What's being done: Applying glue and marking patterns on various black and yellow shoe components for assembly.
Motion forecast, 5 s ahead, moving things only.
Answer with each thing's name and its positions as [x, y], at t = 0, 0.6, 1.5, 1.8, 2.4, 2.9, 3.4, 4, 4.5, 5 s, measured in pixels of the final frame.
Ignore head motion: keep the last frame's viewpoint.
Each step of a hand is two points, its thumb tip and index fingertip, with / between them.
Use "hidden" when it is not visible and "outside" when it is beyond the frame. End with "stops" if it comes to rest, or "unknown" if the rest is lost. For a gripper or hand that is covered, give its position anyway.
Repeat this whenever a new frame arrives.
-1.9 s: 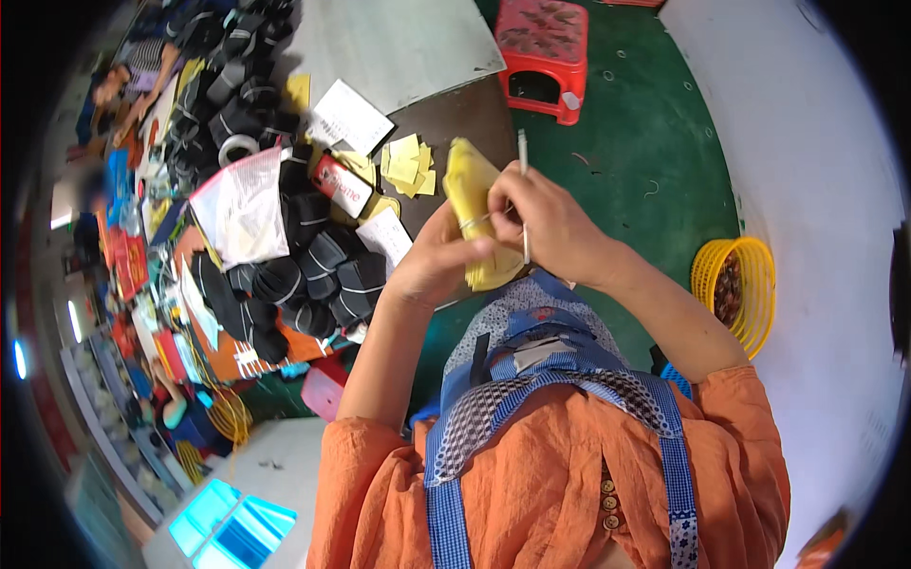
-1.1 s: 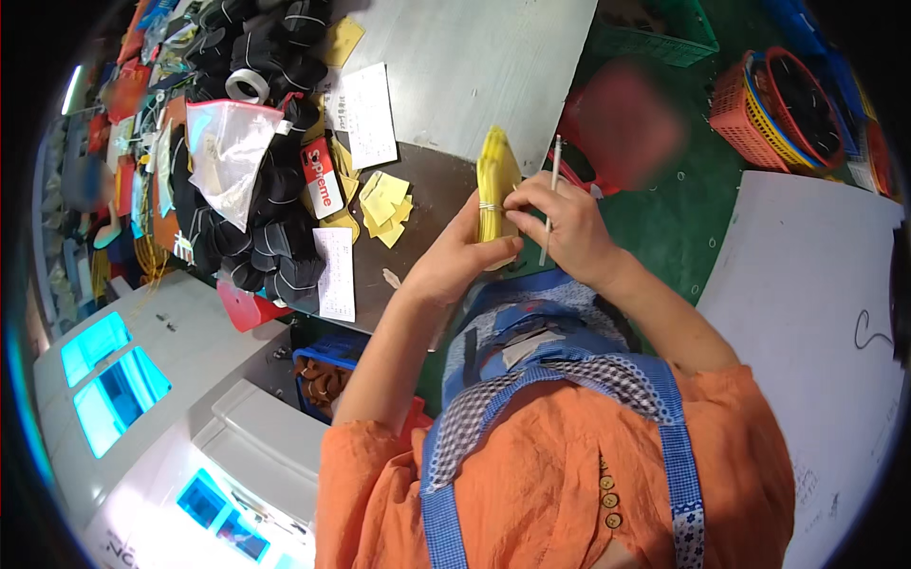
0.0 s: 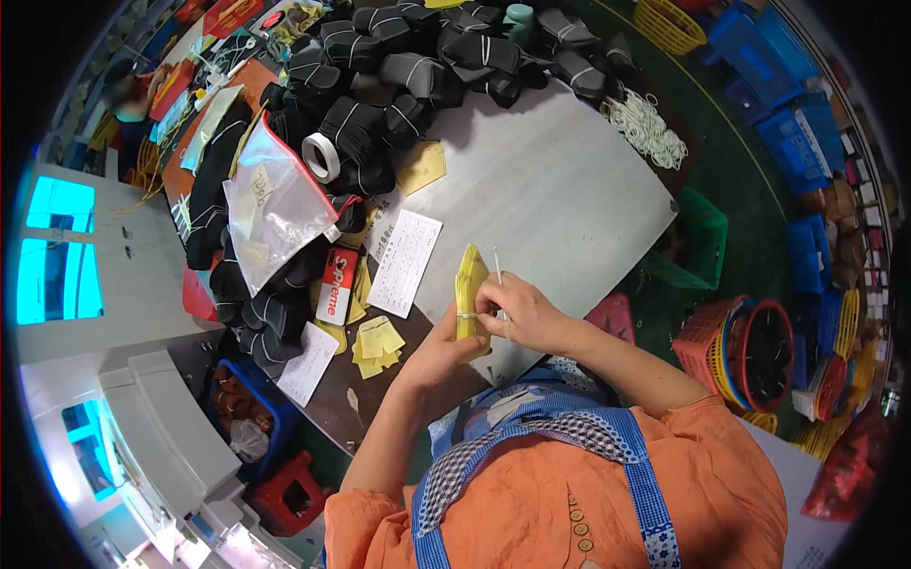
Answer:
white marking pen: [501, 289] [541, 204] [556, 144] [549, 182] [598, 170] [632, 163] [632, 79] [634, 140] [629, 215] [626, 243]
stack of yellow templates: [471, 292] [510, 214] [495, 194] [503, 181] [557, 149] [538, 169] [521, 158] [517, 167] stops
white rubber band: [468, 314] [512, 224] [539, 153] hidden hidden hidden hidden hidden hidden hidden
white rubber band: hidden hidden hidden hidden hidden hidden hidden [650, 53] [594, 239] [603, 269]
stack of black leather pieces: hidden hidden hidden hidden hidden [618, 55] [635, 59] [652, 65] [594, 250] [606, 281]
left hand: [485, 343]/[480, 297] [525, 249]/[517, 229] [518, 220]/[501, 215] [531, 208]/[509, 201] [464, 170]/[447, 168] [526, 185]/[514, 174] [495, 185]/[493, 164] [590, 229]/[577, 210] [584, 244]/[580, 229] [610, 289]/[593, 263]
right hand: [481, 321]/[482, 309] [527, 218]/[528, 214] [532, 141]/[530, 143] [523, 189]/[515, 186] [569, 160]/[560, 160] [616, 156]/[613, 148] [612, 80]/[611, 72] [659, 62]/[652, 53] [604, 235]/[605, 227] [610, 253]/[618, 247]

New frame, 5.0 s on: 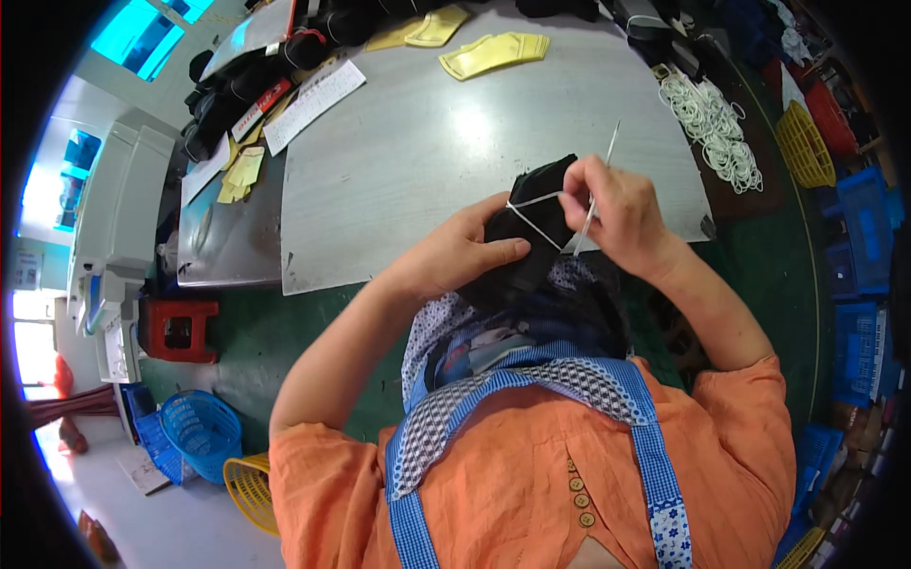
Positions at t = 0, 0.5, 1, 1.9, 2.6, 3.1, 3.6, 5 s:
white marking pen: [596, 192] [569, 170] [540, 160] [633, 111] [550, 45] [620, 59] [629, 85] [633, 77]
stack of yellow templates: [492, 54] [492, 54] [492, 54] [492, 54] [516, 80] [537, 48] [517, 51] [500, 51]
stack of black leather pieces: [527, 228] [486, 148] [475, 134] [452, 139] [433, 151] stops
stack of larger black leather pieces: hidden hidden [518, 126] [553, 105] [570, 114] stops
left hand: [532, 252]/[535, 212] [489, 145]/[488, 142] [475, 139]/[492, 146] [442, 149]/[443, 144] [485, 85]/[494, 59] [473, 60]/[498, 48] [486, 81]/[499, 59] [496, 75]/[508, 63]
right hand: [563, 197]/[576, 186] [523, 209]/[521, 124] [501, 190]/[498, 137] [593, 118]/[573, 82] [530, 95]/[533, 70] [586, 66]/[585, 52] [609, 87]/[609, 64] [617, 80]/[604, 63]

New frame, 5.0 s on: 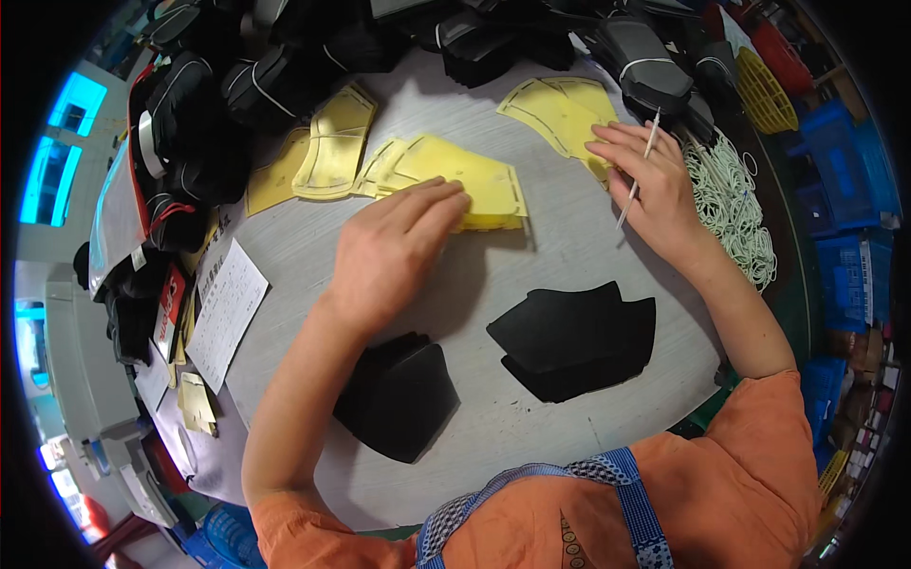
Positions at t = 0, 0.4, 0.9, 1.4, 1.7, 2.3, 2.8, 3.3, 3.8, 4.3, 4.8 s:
white marking pen: [638, 168] [556, 208] [554, 225] [544, 209] [547, 215] [611, 125] [587, 240] [535, 396] [561, 355] [454, 388] [471, 409]
stack of yellow templates: [441, 178] [446, 190] [441, 193] [439, 194] [441, 198] [452, 192] stops
stack of black leather pieces: [399, 397] [399, 397] [399, 397] [395, 374] [349, 359] [318, 342] [303, 360] stops
yellow slotted template: [552, 119] [562, 124] [562, 124] [562, 124] [562, 124] [556, 117] [574, 80] [447, 453] [427, 447] [423, 440] [393, 423]
yellow slotted template: [463, 192] [323, 261] [315, 252] stops
black leather piece: hidden hidden hidden hidden hidden hidden [335, 467] [378, 494] [366, 457] [387, 439] hidden
left hand: [444, 220]/[459, 199] [312, 305]/[323, 289] [378, 279]/[393, 254] [437, 404]/[424, 343] [377, 381]/[358, 322] [341, 384]/[334, 322] [373, 427]/[373, 398] [489, 475]/[475, 459] [474, 459]/[469, 427] [470, 460]/[470, 433] [474, 453]/[464, 426]
right hand: [613, 170]/[596, 149] [522, 237]/[503, 198] [525, 226]/[509, 201] [525, 216]/[519, 211] [527, 220]/[523, 216] [578, 155]/[588, 122] [600, 81]/[602, 69] [489, 413]/[498, 402] [565, 364]/[511, 271] [417, 400]/[407, 374] [386, 392]/[391, 381]

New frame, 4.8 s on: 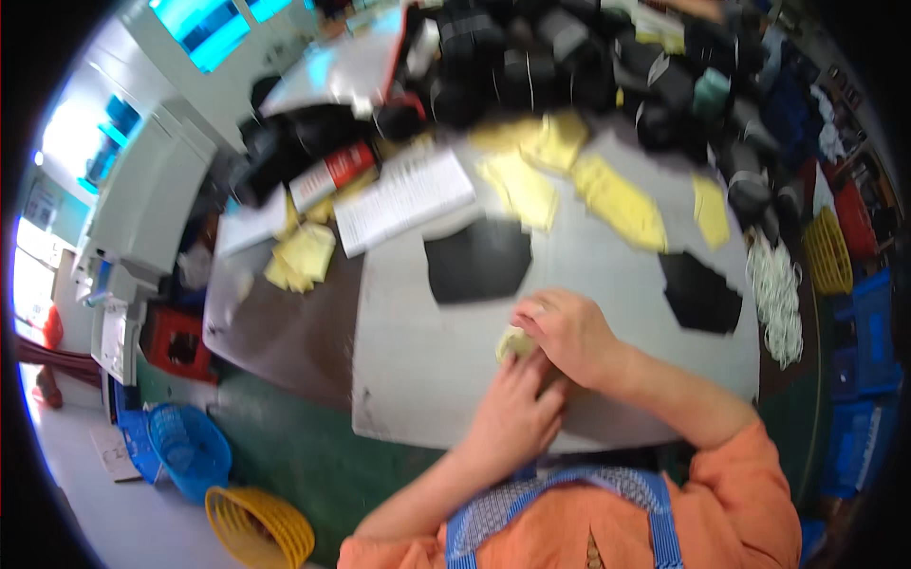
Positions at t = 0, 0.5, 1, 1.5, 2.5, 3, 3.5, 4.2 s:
white marking pen: [595, 349] [593, 375] [638, 337] [618, 363] [619, 328] [623, 352] [633, 367] [527, 348]
yellow slotted template: [520, 346] [541, 346] [565, 333] [543, 367] [544, 369] [561, 364] [552, 362] [509, 375]
black leather piece: hidden hidden hidden [497, 378] [550, 388] [574, 391] [617, 287] [617, 287]
left hand: [555, 414]/[565, 379] [550, 399]/[559, 370] [517, 367]/[509, 298] [568, 421]/[581, 381] [559, 414]/[568, 383] [535, 374]/[534, 302] [562, 418]/[574, 374] [560, 423]/[578, 396]
right hand: [519, 323]/[523, 318] [573, 378]/[577, 377] [606, 330]/[615, 323] [587, 358]/[595, 354] [586, 349]/[591, 348] [594, 351]/[602, 343] [599, 363]/[605, 357] [509, 358]/[504, 348]

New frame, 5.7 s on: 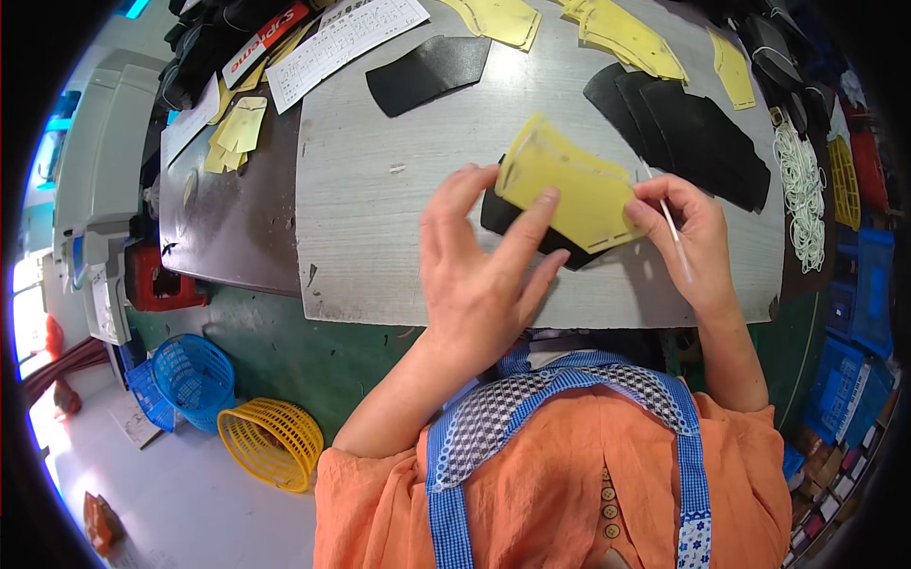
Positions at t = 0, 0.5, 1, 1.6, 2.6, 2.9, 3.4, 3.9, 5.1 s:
white marking pen: [669, 223] [669, 161] [577, 152] [536, 125] [768, 211] [646, 220] [569, 141] [642, 165] hidden
yellow slotted template: [569, 188] [549, 212] [546, 209] [552, 209] [701, 128] [547, 203] [517, 200] [549, 205] [560, 116]
black leather piece: [534, 228] hidden hidden hidden [707, 176] [699, 139] [699, 139] [699, 139] hidden
black leather piece: hidden hidden hidden [428, 78] [486, 128] hidden hidden hidden hidden
left hand: [543, 260]/[541, 198] [574, 274]/[591, 232] [567, 268]/[588, 237] [562, 268]/[580, 235] [471, 223]/[447, 141] [574, 271]/[583, 216] [576, 267]/[590, 230] [568, 264]/[588, 231] [721, 162]/[722, 112]
right hand: [628, 206]/[631, 199] [627, 136]/[614, 125] [541, 166]/[544, 164] [513, 135]/[521, 135] [740, 168]/[738, 167] [611, 206]/[608, 200] [517, 165]/[512, 168] [608, 179]/[611, 179] [592, 134]/[615, 98]

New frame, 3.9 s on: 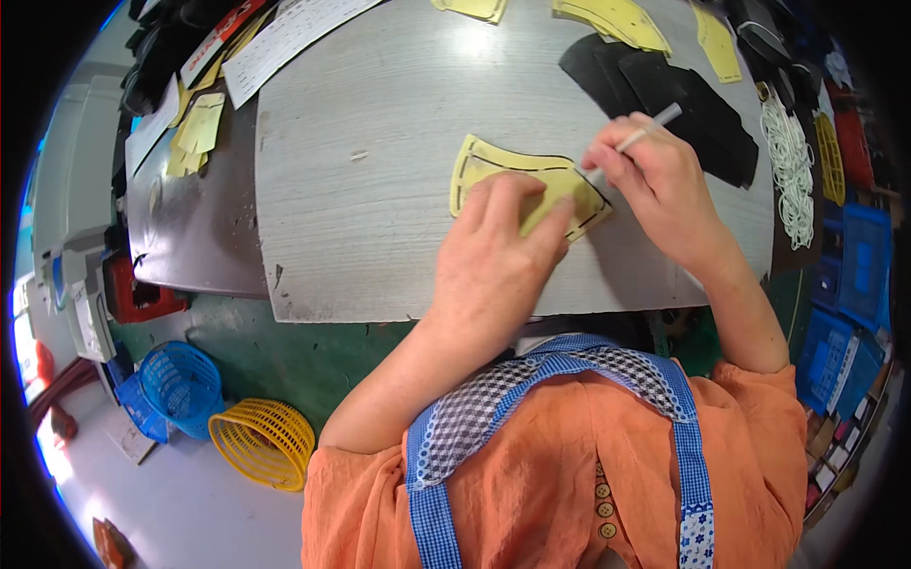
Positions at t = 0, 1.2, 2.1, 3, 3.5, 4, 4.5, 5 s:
white marking pen: [629, 141] hidden [620, 59] [750, 223] [743, 215] [733, 219] [735, 216] [734, 200]
stack of black leather pieces: hidden hidden [461, 78] [374, 103] stops
yellow slotted template: [530, 185] [561, 88] [580, 78] [616, 70] stops
left hand: [552, 247]/[572, 211] [712, 138]/[711, 88] [412, 137]/[420, 41] [708, 547]/[727, 531] [718, 473]/[738, 450] [733, 448]/[749, 426] [745, 402]/[755, 384] [747, 363]/[753, 347]
right hand: [593, 155]/[596, 155] [574, 109]/[598, 72] [607, 107]/[604, 62] [738, 198]/[734, 188] [727, 192]/[720, 183] [720, 195]/[715, 186] [722, 197]/[715, 189] [716, 185]/[709, 175]

